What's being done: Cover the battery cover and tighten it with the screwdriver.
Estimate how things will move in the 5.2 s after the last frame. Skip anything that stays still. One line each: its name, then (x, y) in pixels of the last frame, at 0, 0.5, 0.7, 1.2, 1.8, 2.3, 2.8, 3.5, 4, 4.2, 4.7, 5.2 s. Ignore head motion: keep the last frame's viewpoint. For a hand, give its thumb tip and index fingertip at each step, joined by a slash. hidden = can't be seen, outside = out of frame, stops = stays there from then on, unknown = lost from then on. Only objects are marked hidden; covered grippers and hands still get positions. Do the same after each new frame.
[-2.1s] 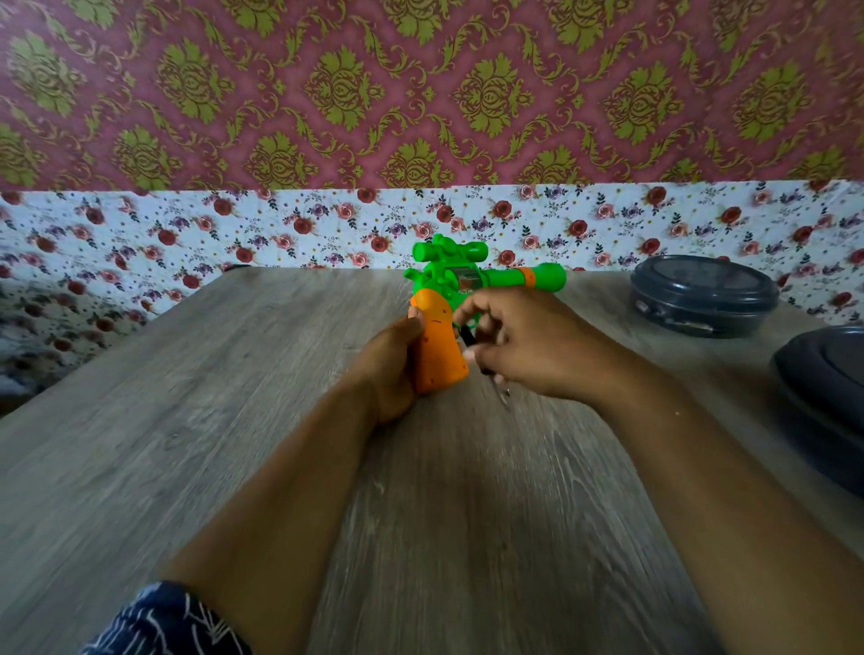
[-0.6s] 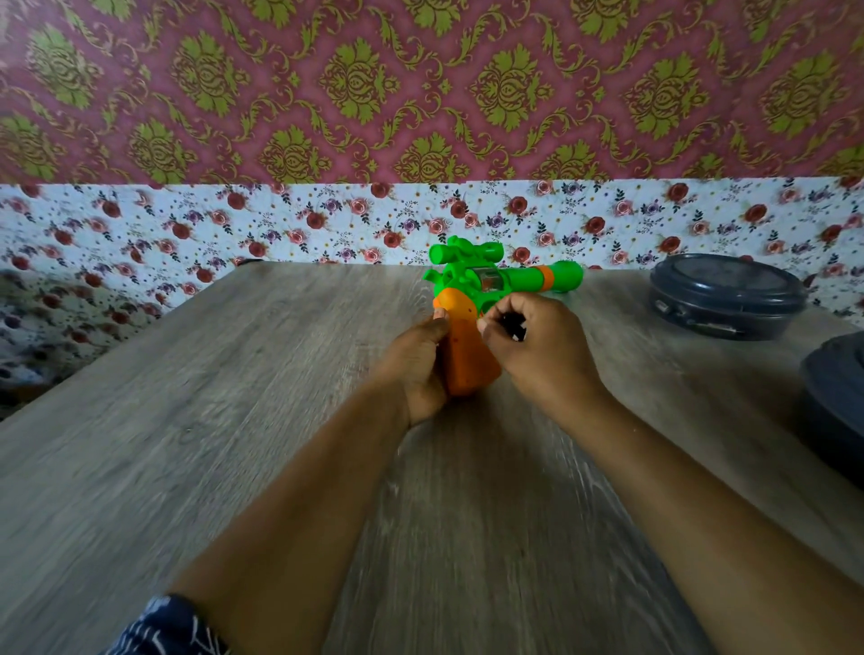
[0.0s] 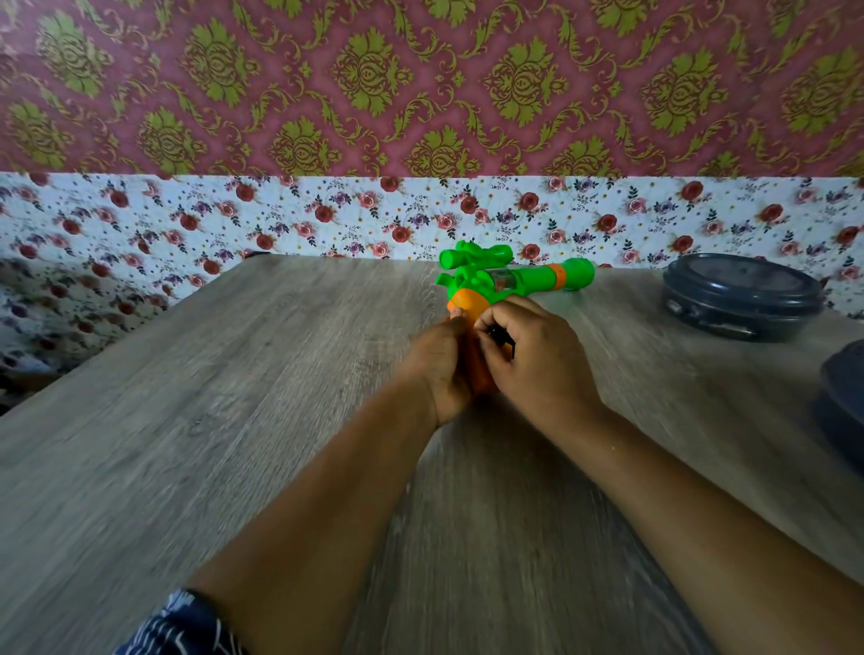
small black-handled screwdriver: (501, 335) (500, 349) (498, 349) (499, 345) (543, 279) (515, 302) (510, 311) (514, 307) (503, 315) (509, 309) (510, 310) (508, 324)
left hand: (469, 316)/(493, 318) (467, 320)/(498, 327) (467, 320)/(499, 326) (470, 325)/(498, 329) (466, 320)/(477, 329) (469, 319)/(486, 326) (469, 320)/(498, 326) (470, 317)/(493, 323) (474, 319)/(498, 314) (469, 319)/(488, 319) (472, 322)/(483, 316) (469, 322)/(481, 327)
right hand: (478, 334)/(478, 336) (482, 348)/(475, 349) (482, 346)/(474, 342) (491, 344)/(468, 332) (515, 279)/(506, 292) (496, 296)/(496, 305) (491, 307)/(486, 315) (500, 303)/(499, 311) (490, 318)/(485, 316) (498, 309)/(494, 308) (502, 312)/(496, 311) (486, 301)/(512, 313)

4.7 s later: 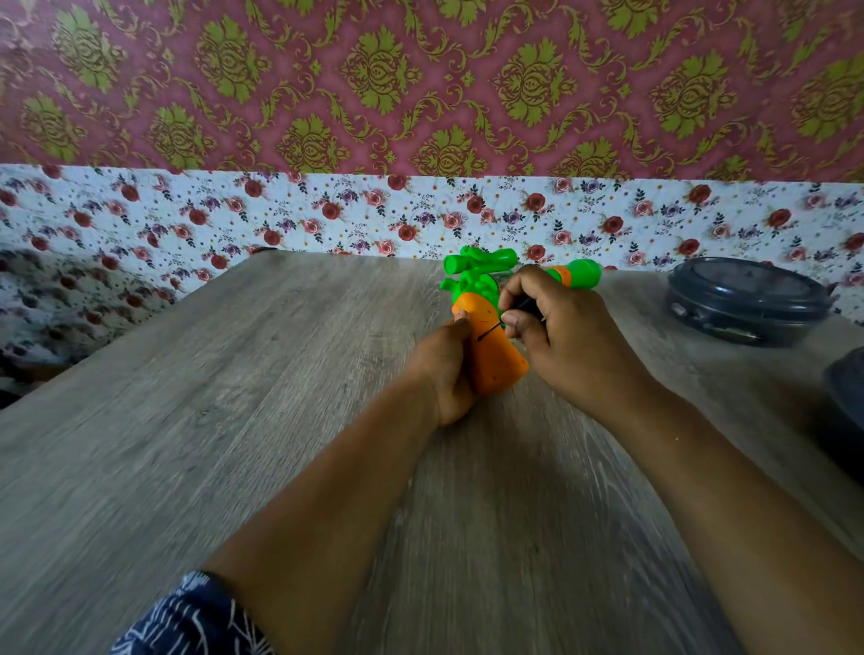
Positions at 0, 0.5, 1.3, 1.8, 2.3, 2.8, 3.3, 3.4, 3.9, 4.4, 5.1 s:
small black-handled screwdriver: (514, 309) (511, 323) (509, 326) (516, 326) (514, 323) (515, 325) (515, 322) (514, 328) (513, 323) (514, 329) (501, 340)
right hand: (506, 311)/(500, 310) (490, 300)/(516, 312) (501, 314)/(512, 308) (504, 326)/(506, 311) (498, 321)/(506, 308) (500, 322)/(506, 308) (494, 322)/(503, 309) (502, 318)/(511, 313) (495, 324)/(493, 308) (490, 322)/(521, 334) (487, 303)/(504, 298)

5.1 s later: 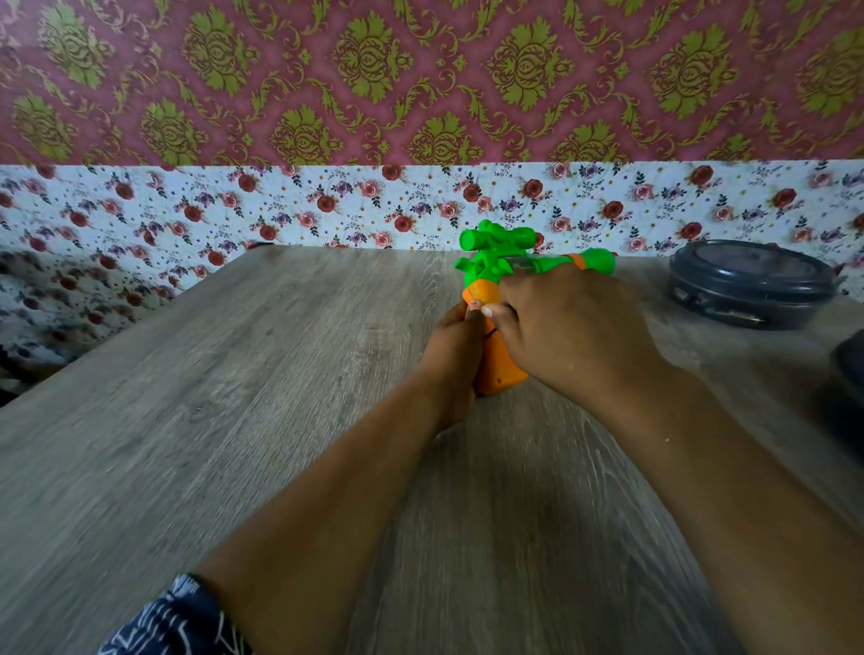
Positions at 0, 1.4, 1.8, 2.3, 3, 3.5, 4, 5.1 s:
small black-handled screwdriver: (494, 328) (493, 327) (491, 332) (492, 328) (542, 279) (520, 296) (507, 299) (503, 312)
left hand: (481, 303)/(499, 300) (476, 305)/(495, 311) (481, 316)/(497, 317) (470, 304)/(490, 305) (470, 306)/(485, 316) (472, 303)/(489, 310) (479, 304)/(489, 301) (483, 310)/(493, 301)
right hand: (479, 290)/(497, 285) (502, 291)/(500, 267) (488, 290)/(503, 276) (497, 289)/(499, 276) (519, 278)/(522, 273) (497, 288)/(504, 299) (494, 296)/(489, 302) (490, 301)/(496, 296)

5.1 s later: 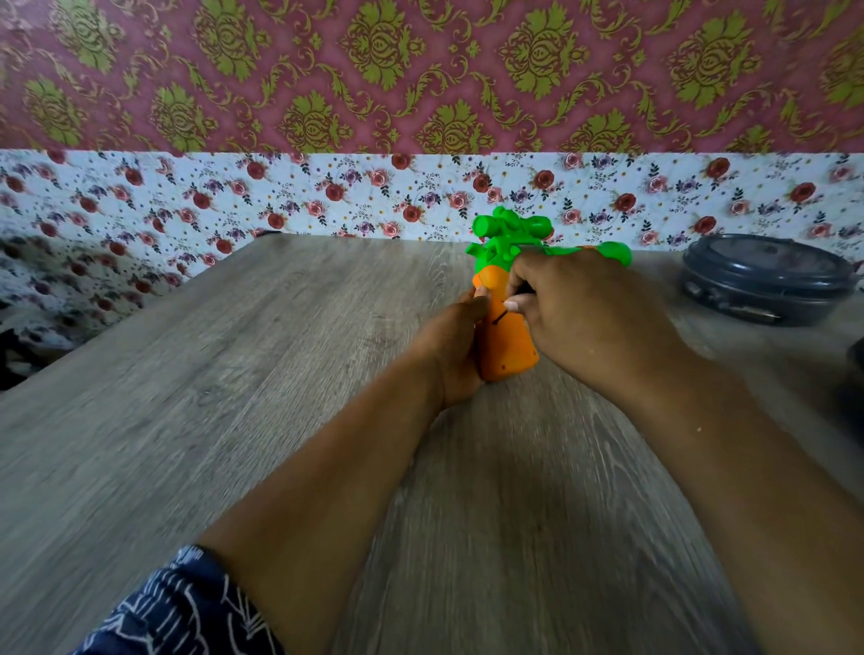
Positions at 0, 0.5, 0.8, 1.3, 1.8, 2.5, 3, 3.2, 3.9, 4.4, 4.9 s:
green and orange toy gun: (517, 258) (517, 258) (517, 259) (514, 259) (522, 256) (523, 257) (522, 258) (521, 260) (493, 274) (468, 292) (471, 290)
small black-handled screwdriver: (514, 301) (509, 311) (504, 313) (525, 292) (521, 310) (522, 308) (507, 319) (530, 308) (513, 329) (491, 336) (600, 324)
left hand: (493, 300)/(503, 291) (492, 298)/(501, 285) (494, 299)/(505, 290) (482, 296)/(490, 294) (487, 291)/(507, 284) (490, 293)/(507, 284) (490, 291)/(502, 288) (484, 290)/(494, 289) (453, 309)/(462, 315) (440, 316)/(429, 328) (554, 313)/(561, 295)
right hand: (501, 289)/(507, 285) (503, 279)/(512, 272) (502, 277)/(512, 271) (527, 294)/(503, 296) (506, 299)/(507, 310) (502, 301)/(510, 282) (491, 278)/(524, 285) (498, 287)/(542, 311) (482, 342)/(474, 307) (453, 345)/(454, 321) (591, 327)/(561, 313)

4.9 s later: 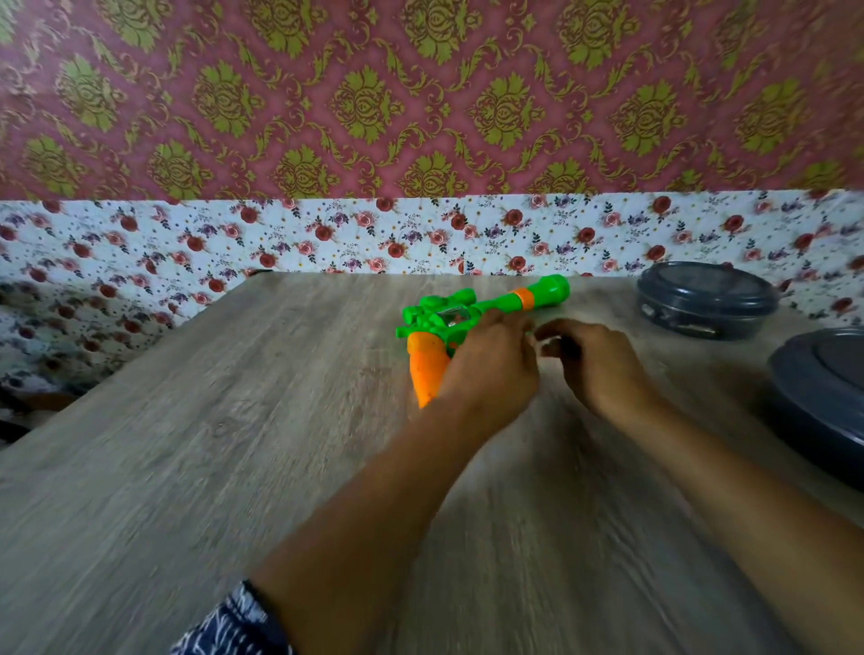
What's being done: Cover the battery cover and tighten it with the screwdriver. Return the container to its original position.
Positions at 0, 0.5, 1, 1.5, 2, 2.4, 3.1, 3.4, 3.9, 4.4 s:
small black-handled screwdriver: (566, 346) (597, 386) (588, 396) (586, 387) (623, 377) hidden hidden hidden hidden hidden
small round grey lidded container: (706, 298) (706, 298) (706, 298) (706, 298) (706, 298) (706, 298) (706, 298) (698, 294) (627, 231) (358, 231)
large round grey lidded container: (823, 400) (823, 400) (823, 400) (823, 400) (823, 400) (823, 400) outside outside (838, 360) (581, 325)
left hand: (526, 339)/(531, 322) (569, 408)/(550, 389) (560, 403)/(549, 375) (563, 413)/(549, 417) (544, 433)/(549, 383) (622, 412)/(592, 382) (691, 290)/(653, 332) (697, 283)/(674, 319) (609, 245)/(606, 247) (319, 261)/(316, 269)
right hand: (558, 348)/(532, 338) (593, 401)/(560, 380) (609, 416)/(573, 381) (603, 410)/(590, 411) (613, 366)/(601, 374) outside outside outside outside (670, 277)/(657, 307)

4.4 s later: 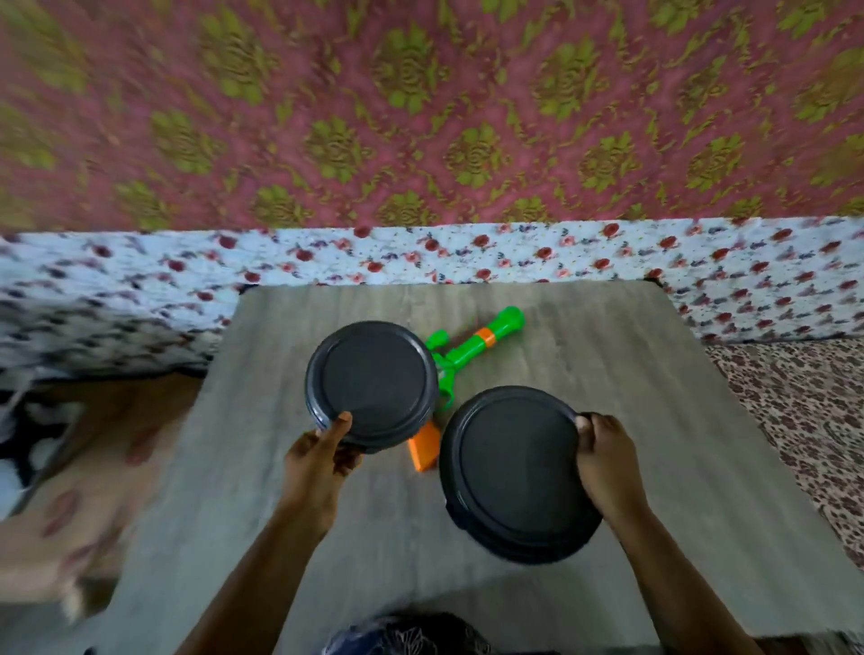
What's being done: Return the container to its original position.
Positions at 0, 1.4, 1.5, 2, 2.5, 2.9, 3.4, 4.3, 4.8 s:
small round grey lidded container: (371, 385) outside outside outside outside outside outside stops
large round grey lidded container: (521, 473) (45, 522) (13, 531) outside outside outside outside outside outside
left hand: (347, 415)/(347, 426) outside outside outside outside outside outside outside outside
right hand: (584, 416)/(576, 421) (22, 448)/(40, 468) outside outside outside outside outside outside outside

